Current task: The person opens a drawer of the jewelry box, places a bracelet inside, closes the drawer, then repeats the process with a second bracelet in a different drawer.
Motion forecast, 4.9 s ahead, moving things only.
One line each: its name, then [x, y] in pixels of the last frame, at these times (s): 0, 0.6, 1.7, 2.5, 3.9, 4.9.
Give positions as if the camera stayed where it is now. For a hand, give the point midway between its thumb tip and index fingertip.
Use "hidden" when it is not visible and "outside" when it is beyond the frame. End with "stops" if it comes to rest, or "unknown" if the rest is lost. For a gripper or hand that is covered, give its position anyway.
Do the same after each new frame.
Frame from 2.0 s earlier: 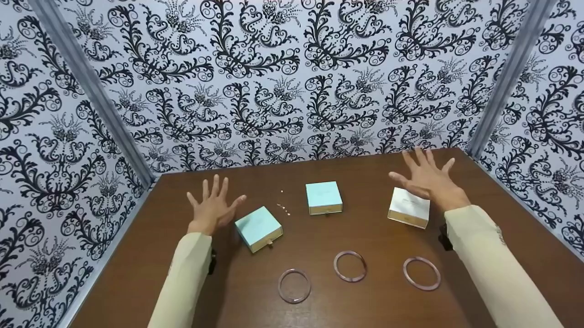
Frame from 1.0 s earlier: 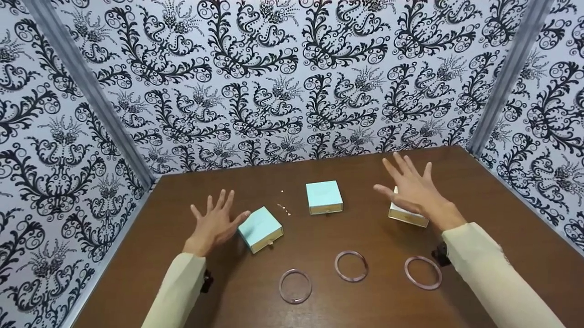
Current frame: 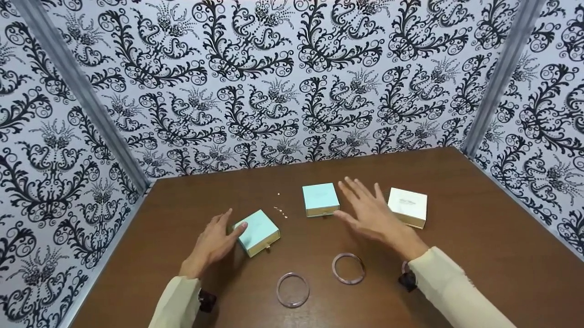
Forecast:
left hand: [240, 219] [240, 223] [246, 231] stops
right hand: [338, 199] [315, 217] [284, 235] [274, 242] [266, 249] [270, 254]

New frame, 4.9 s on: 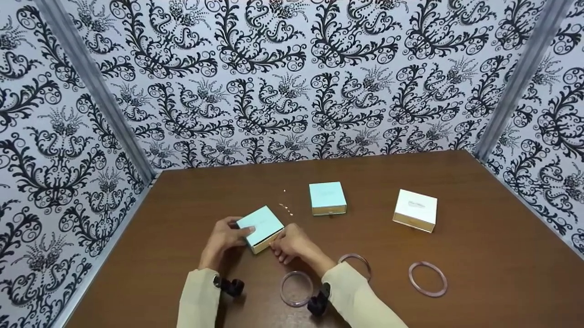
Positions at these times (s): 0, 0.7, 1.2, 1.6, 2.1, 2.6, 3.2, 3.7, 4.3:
right hand: [274, 251] [278, 254] [279, 256] [282, 257] [283, 258] [283, 261] [286, 264] [286, 266] [289, 268]

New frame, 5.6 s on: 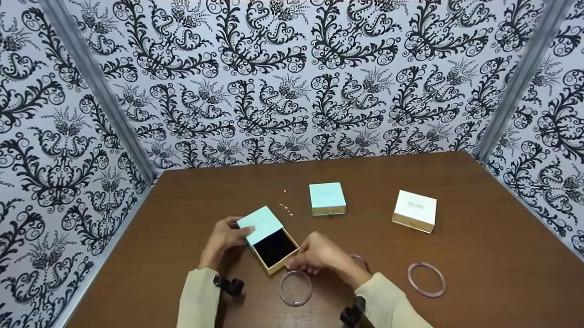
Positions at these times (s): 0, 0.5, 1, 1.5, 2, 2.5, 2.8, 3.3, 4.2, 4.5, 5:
translucent purple bangle bracelet: [296, 288] [296, 288] [296, 287] [296, 285] [298, 282] [294, 273] [287, 261] [279, 252] [275, 249] stops
right hand: [293, 268] [301, 275] [302, 276] [304, 275] [304, 271] [303, 263] [298, 253] [291, 245] [288, 244] stops

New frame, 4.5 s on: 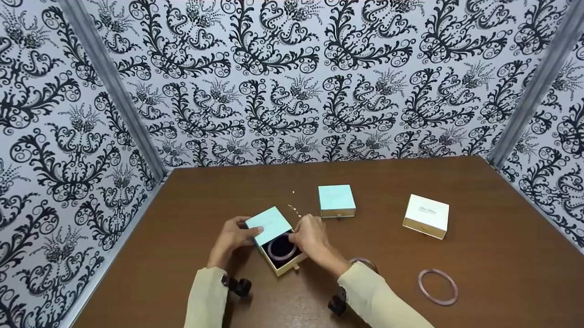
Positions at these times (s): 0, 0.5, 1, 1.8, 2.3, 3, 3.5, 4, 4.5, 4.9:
right hand: [296, 242] [295, 241] [294, 242] [296, 241] [301, 255] [298, 269] [294, 272] [292, 270] stops

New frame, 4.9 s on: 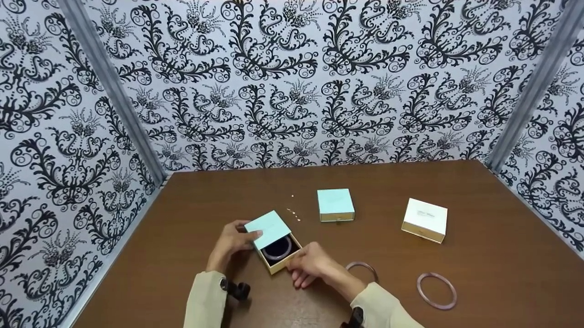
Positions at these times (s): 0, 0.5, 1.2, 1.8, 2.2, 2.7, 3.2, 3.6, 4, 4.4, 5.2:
right hand: [289, 271] [288, 268] [284, 263] [282, 259] [280, 256] [279, 255] stops

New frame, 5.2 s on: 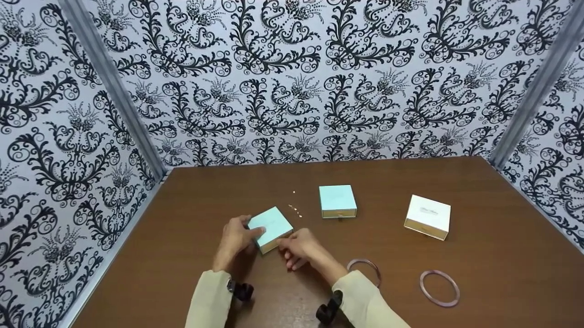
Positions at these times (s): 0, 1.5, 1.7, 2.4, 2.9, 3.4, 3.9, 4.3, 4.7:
left hand: [258, 224] [298, 193] [308, 193] [321, 193] [324, 192] [324, 197] stops
right hand: [280, 248] [344, 216] [346, 217] [344, 220] stops

